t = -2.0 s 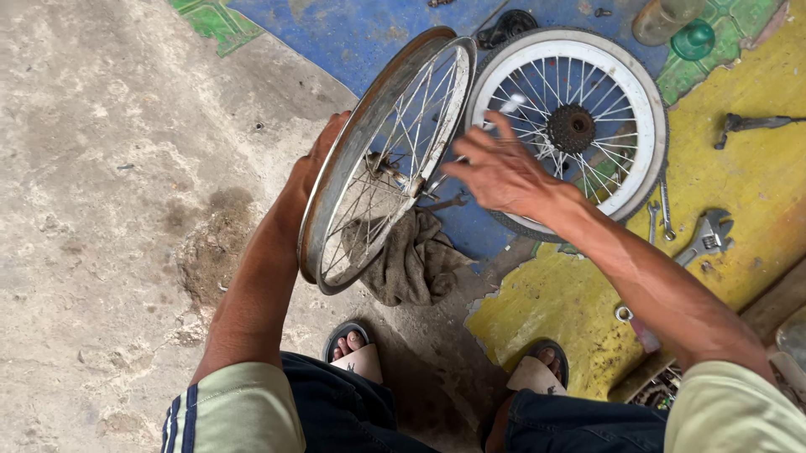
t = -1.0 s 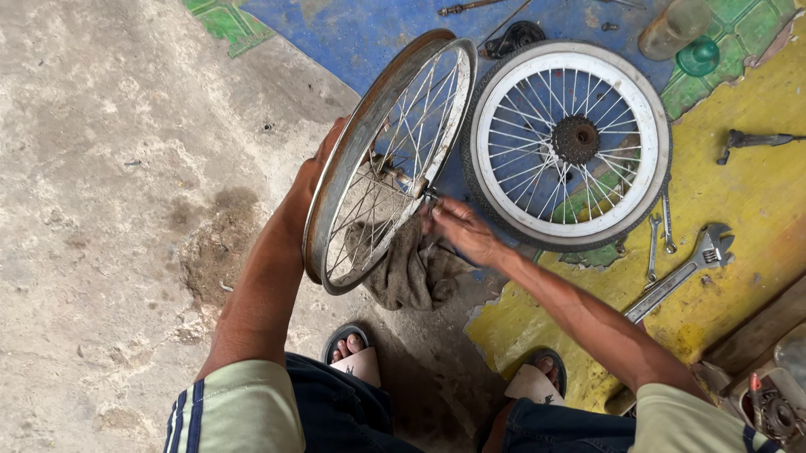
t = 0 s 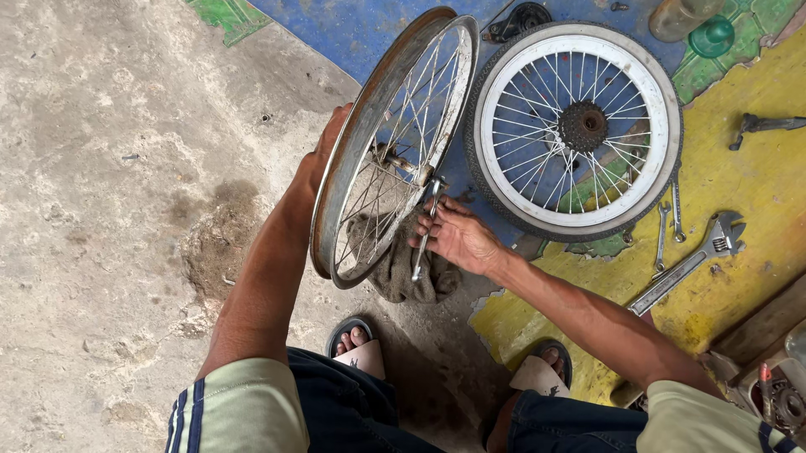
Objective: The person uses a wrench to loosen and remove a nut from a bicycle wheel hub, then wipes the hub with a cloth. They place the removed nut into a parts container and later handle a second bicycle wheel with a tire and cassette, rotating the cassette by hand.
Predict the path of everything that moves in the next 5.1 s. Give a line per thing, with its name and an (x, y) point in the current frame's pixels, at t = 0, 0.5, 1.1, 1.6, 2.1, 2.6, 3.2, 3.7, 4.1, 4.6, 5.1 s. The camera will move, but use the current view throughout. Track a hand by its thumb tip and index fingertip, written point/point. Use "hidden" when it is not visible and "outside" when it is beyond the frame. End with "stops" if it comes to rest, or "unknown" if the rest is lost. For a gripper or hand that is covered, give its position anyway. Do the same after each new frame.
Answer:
bare metal spoked wheel without tire: (394, 148) (395, 146) (385, 152) (388, 153) (393, 152) (388, 162) (396, 166) (393, 166) (390, 165) (388, 164) (381, 170)
long silver combination wrench: (426, 230) (414, 230) (438, 186) (455, 158) (428, 231) (433, 196) (466, 192) (426, 241) (425, 236) (424, 234) (431, 191)
left hand: (348, 104)/(380, 97) (359, 95)/(373, 112) (352, 106)/(370, 115) (349, 110)/(372, 108) (345, 107)/(375, 100) (341, 117)/(371, 114) (355, 113)/(373, 137) (359, 119)/(366, 137) (344, 126)/(356, 153) (335, 133)/(350, 150) (336, 125)/(359, 132)
right hand: (434, 205)/(428, 208) (431, 200)/(424, 201) (445, 189)/(436, 184) (473, 179)/(459, 172) (432, 207)/(430, 210) (436, 198)/(424, 198) (466, 188)/(455, 192) (434, 215)/(427, 218) (435, 211)/(429, 215) (431, 206)/(425, 211) (444, 191)/(435, 188)

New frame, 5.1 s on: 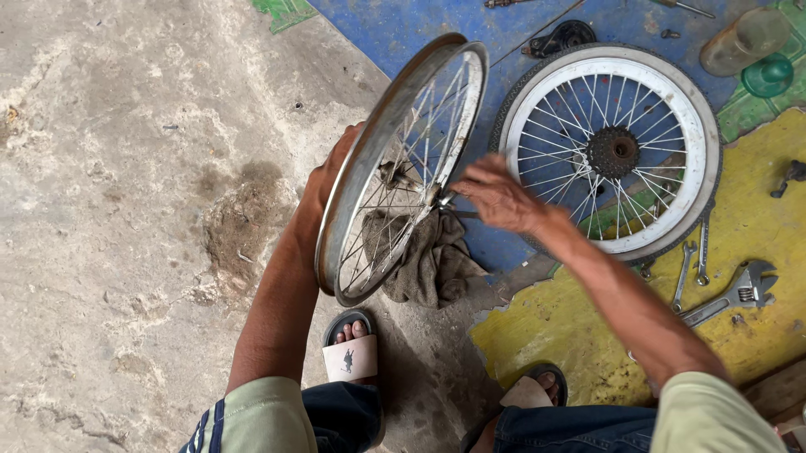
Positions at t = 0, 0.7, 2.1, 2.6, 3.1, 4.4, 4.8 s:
long silver combination wrench: (448, 196) (450, 244) (472, 227) (523, 284) stops
gray-brown cloth rag: (419, 258) (419, 258) (419, 258) (419, 258) (419, 258) (430, 263) (442, 254)
left hand: (363, 120)/(385, 130) (370, 110)/(389, 134) (358, 121)/(381, 135) (376, 113)/(389, 137) (371, 126)/(376, 145) (355, 129)/(387, 116) (364, 141)/(392, 121)
right hand: (462, 198)/(453, 195) (449, 221)/(440, 221) (487, 230)/(480, 235) (450, 191)/(446, 211) (452, 245)/(444, 230) (447, 253)/(457, 252) (444, 226)/(439, 225)

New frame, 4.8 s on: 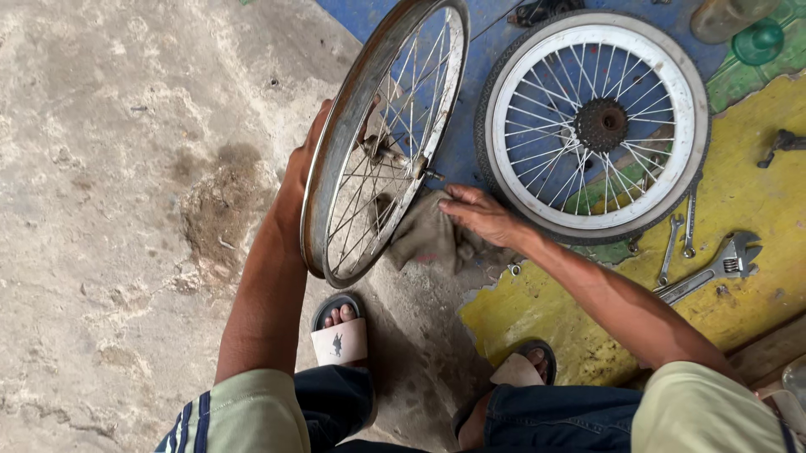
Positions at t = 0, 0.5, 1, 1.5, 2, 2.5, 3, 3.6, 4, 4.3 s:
bare metal spoked wheel without tire: (385, 141) (383, 140) (395, 150) (401, 151) (398, 152) (399, 149) (399, 151) (392, 147) stops
gray-brown cloth rag: (428, 234) (451, 217) (441, 223) (432, 218) (445, 219) (458, 213) (441, 219) (445, 215) (451, 206) (445, 215)
left hand: (344, 118)/(373, 96) (355, 92)/(381, 103) (355, 99)/(367, 135) (361, 105)/(363, 135) (383, 107)/(377, 135) (364, 106)/(378, 125) (350, 104)/(365, 127) (341, 100)/(351, 125) (336, 98)/(348, 124) (336, 108)/(344, 132)
right hand: (432, 206)/(426, 205) (470, 171)/(448, 173) (439, 176)/(423, 185) (429, 192)/(433, 197) (441, 183)/(428, 188) (443, 179)/(439, 189) (437, 193)/(443, 188) (433, 182)/(431, 193) (447, 166)/(439, 189) (434, 182)/(436, 189)

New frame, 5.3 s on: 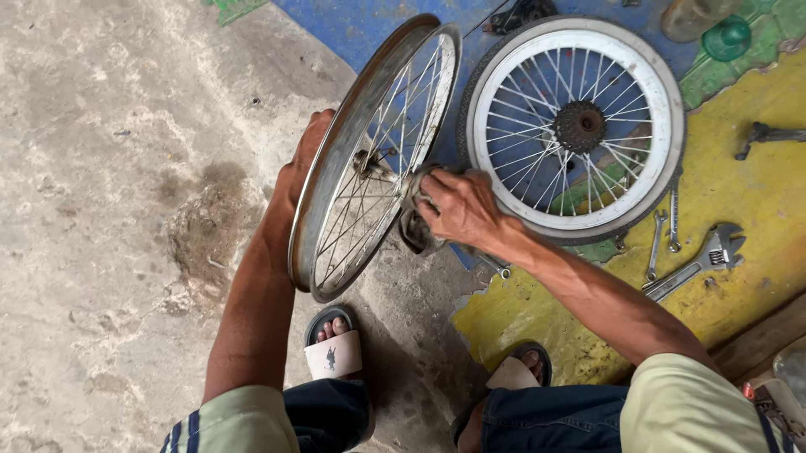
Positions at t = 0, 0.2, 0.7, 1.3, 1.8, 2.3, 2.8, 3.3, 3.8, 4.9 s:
gray-brown cloth rag: (422, 216) (438, 218) (421, 218) (424, 220) (436, 221) (423, 220) (435, 221) (439, 217) (417, 216) (440, 218)
right hand: (423, 200)/(428, 193) (420, 185)/(429, 197) (428, 196)/(433, 189) (426, 184)/(431, 184) (434, 190)/(429, 199) (422, 200)/(425, 192) (426, 190)/(423, 196) (428, 183)/(430, 198) (421, 206)/(426, 206) (430, 179)/(448, 199)

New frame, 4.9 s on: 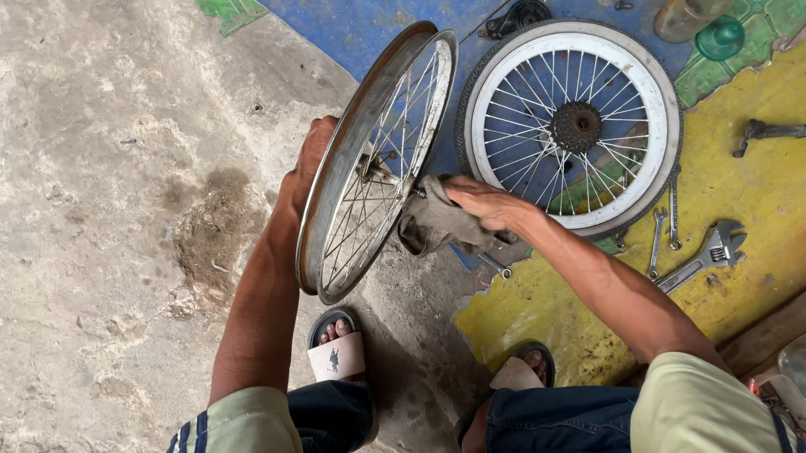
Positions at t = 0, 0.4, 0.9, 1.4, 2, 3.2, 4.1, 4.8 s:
gray-brown cloth rag: (441, 220) (437, 228) (438, 217) (418, 227) stops
left hand: (319, 139)/(342, 153) (357, 120)/(359, 147) (367, 120)/(365, 149) (325, 161)/(349, 131) (352, 166)/(363, 134) (380, 169)/(366, 135) (374, 161)/(364, 129) (371, 160)/(365, 128)
right hand: (430, 182)/(448, 201) (424, 204)/(421, 210) (438, 183)/(433, 197) (419, 204)/(424, 202) (413, 204)/(424, 204) (425, 206)/(431, 208) (418, 216)/(429, 209) (418, 211)/(425, 212)

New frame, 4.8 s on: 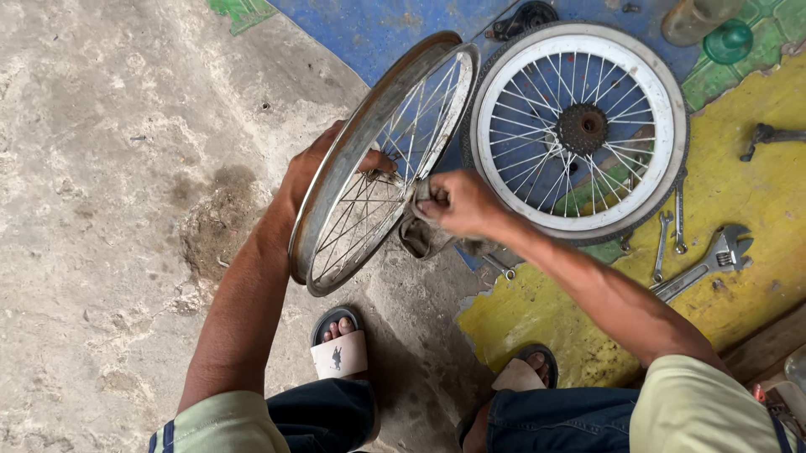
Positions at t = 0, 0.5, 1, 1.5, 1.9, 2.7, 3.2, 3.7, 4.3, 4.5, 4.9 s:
gray-brown cloth rag: (424, 226) (435, 224) (425, 216) (429, 225) (436, 221) (438, 222) (422, 225) (426, 222) (424, 223) (432, 219) (444, 219)
right hand: (422, 211)/(429, 212) (433, 198)/(420, 209) (432, 210)/(435, 191) (425, 209)/(432, 210) (431, 200)/(421, 206) (429, 198)/(420, 213) (423, 206)/(432, 208) (431, 209)/(434, 206) (430, 206)/(433, 200) (431, 194)/(429, 197) (450, 183)/(441, 187)

